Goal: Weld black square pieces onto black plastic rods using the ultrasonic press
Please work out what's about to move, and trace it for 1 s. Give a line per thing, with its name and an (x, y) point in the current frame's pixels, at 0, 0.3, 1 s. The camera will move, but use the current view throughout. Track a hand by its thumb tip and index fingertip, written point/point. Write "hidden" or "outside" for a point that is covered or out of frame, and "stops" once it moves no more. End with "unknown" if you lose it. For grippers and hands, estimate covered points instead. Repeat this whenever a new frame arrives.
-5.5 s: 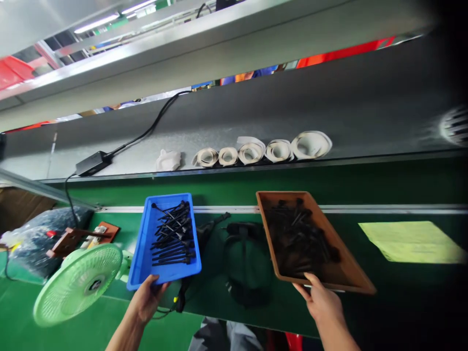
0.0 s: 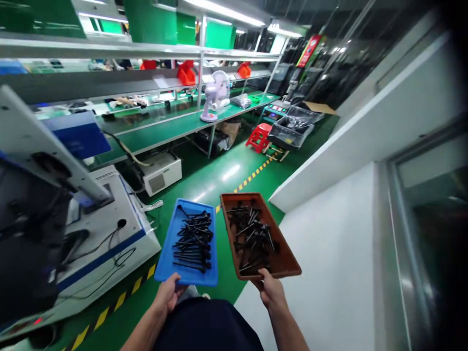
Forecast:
blue tray of black rods: (189, 242) (211, 199) (236, 147)
brown tray of black rods: (255, 235) (255, 202) hidden
right hand: (257, 266)/(261, 267) (259, 221)/(262, 224) unknown

